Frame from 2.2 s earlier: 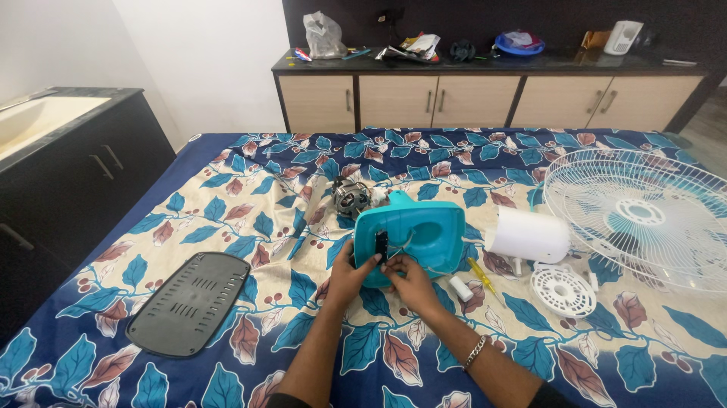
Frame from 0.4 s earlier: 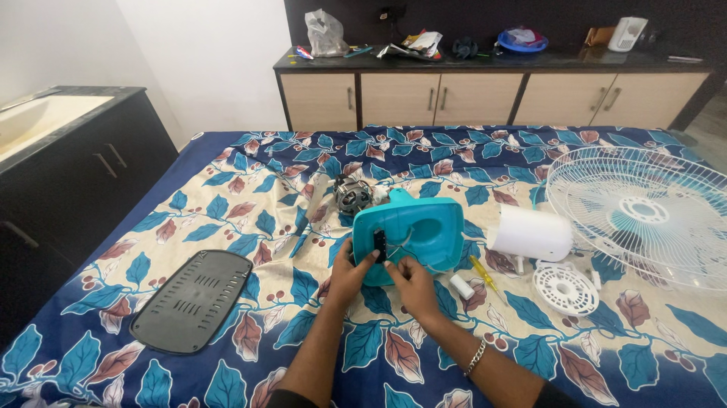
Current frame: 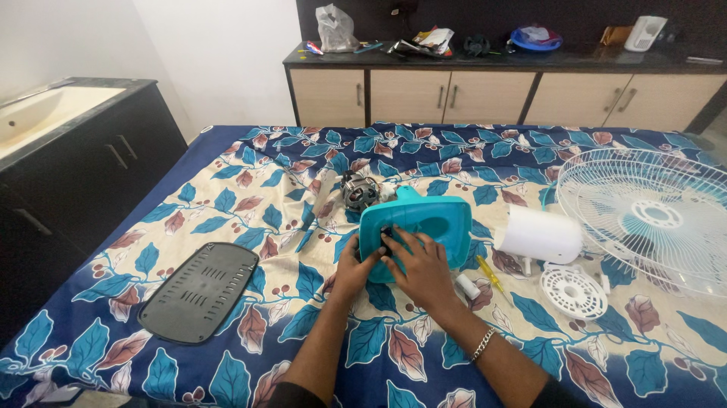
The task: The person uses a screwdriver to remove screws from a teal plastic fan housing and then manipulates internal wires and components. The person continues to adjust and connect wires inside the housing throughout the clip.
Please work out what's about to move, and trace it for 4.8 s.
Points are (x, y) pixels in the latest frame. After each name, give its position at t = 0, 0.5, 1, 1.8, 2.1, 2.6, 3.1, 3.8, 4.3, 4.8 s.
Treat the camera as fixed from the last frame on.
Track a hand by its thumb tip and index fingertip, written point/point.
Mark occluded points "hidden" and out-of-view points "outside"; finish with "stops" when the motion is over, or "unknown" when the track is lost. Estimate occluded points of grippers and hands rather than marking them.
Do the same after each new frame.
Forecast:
left hand: (382, 251)/(375, 236) (345, 250)/(328, 233) (234, 276)/(242, 261) (244, 272)/(244, 269) (233, 265)/(230, 265) (269, 231)/(266, 233) (391, 246)/(388, 244) (393, 240)/(390, 234) (390, 247)/(377, 226) (386, 246)/(375, 226)
right hand: (385, 262)/(385, 237) (385, 265)/(385, 236) (386, 263)/(383, 239) (387, 264)/(383, 240) (389, 263)/(385, 239) (398, 251)/(402, 244) (397, 250)/(391, 239) (408, 240)/(403, 229) (409, 243)/(407, 236) (462, 227)/(460, 221)

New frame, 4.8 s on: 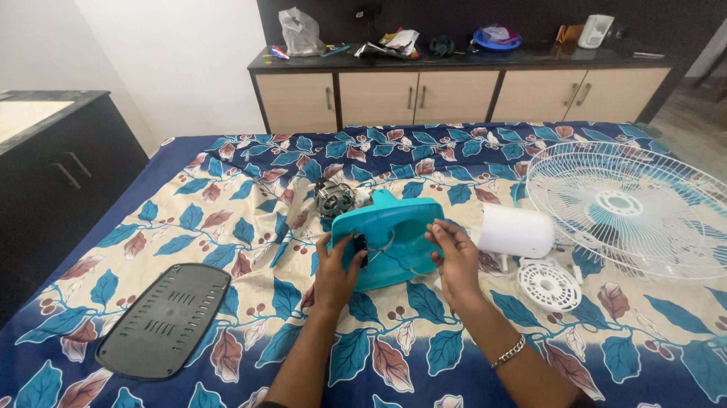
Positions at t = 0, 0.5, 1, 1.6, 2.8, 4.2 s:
white cylindrical capacitor with wires: (449, 291) (449, 291) (449, 291) hidden hidden (415, 307)
left hand: (364, 254)/(351, 234) (361, 251)/(348, 233) (361, 270)/(364, 261) (214, 294)/(208, 293) (407, 279)/(399, 261) (408, 269)/(399, 252)
right hand: (439, 230)/(436, 223) (400, 266)/(397, 259) (374, 263)/(367, 263) (372, 253)/(371, 257) (412, 281)/(418, 279) (412, 278)/(406, 275)

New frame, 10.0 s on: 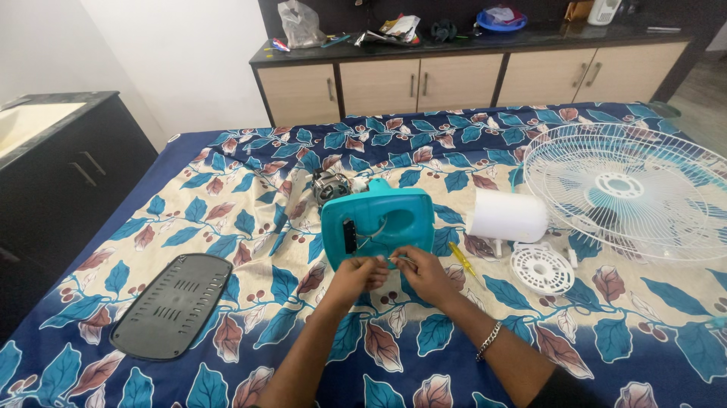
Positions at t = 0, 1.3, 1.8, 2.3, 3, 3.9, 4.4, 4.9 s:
left hand: (379, 257)/(386, 268) (367, 247)/(375, 246) (383, 261)/(385, 256) (390, 267)/(385, 275) (386, 262)/(386, 250) (380, 245)/(382, 245) (380, 258)/(381, 252) (382, 260)/(384, 255)
right hand: (395, 262)/(393, 256) (408, 249)/(404, 249) (411, 258)/(413, 255) (408, 266)/(412, 259) (399, 261)/(396, 259) (389, 253)/(394, 247) (394, 258)/(397, 260) (397, 256)/(399, 257)

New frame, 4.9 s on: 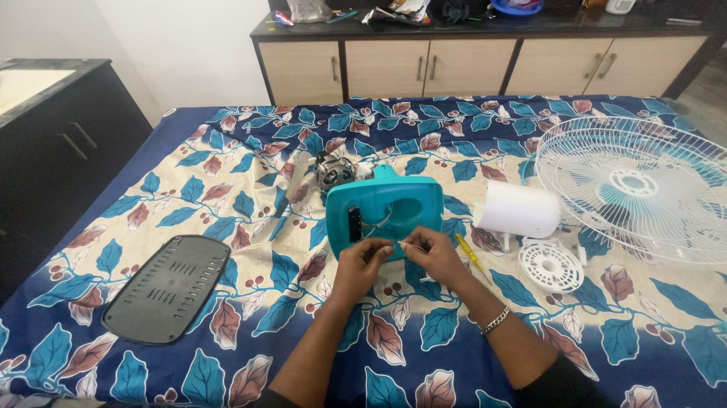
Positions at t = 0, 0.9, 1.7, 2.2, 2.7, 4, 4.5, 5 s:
left hand: (387, 251)/(388, 245) (384, 250)/(385, 245) (381, 247)/(386, 249) (380, 247)/(386, 252) (383, 252)/(379, 246) (373, 240)/(375, 239) (368, 244)/(373, 237) (364, 237)/(371, 239)
right hand: (403, 246)/(404, 248) (396, 250)/(396, 246) (402, 253)/(398, 249) (401, 256)/(396, 254) (391, 245)/(386, 248) (386, 246)/(386, 237) (387, 238)/(385, 246) (382, 246)/(382, 236)

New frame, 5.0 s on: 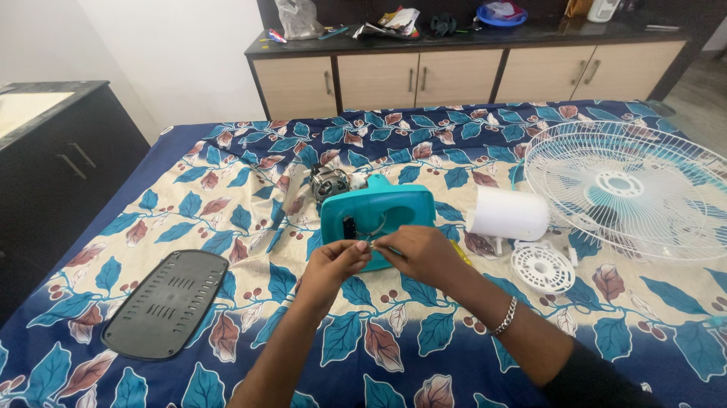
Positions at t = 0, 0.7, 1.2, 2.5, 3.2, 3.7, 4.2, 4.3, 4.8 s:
left hand: (361, 245)/(368, 247) (369, 260)/(370, 252) (362, 242)/(372, 251) (364, 241)/(369, 244) (363, 247)/(361, 241) (367, 246)/(365, 247) (368, 256)/(367, 252) (368, 256)/(369, 252) (376, 265)/(376, 252)
right hand: (378, 253)/(378, 244) (385, 249)/(384, 255) (385, 252)/(385, 247) (380, 244)/(381, 237) (378, 248)/(377, 256) (378, 251)/(378, 244) (379, 251)/(379, 264) (385, 253)/(379, 263) (376, 256)/(372, 253)

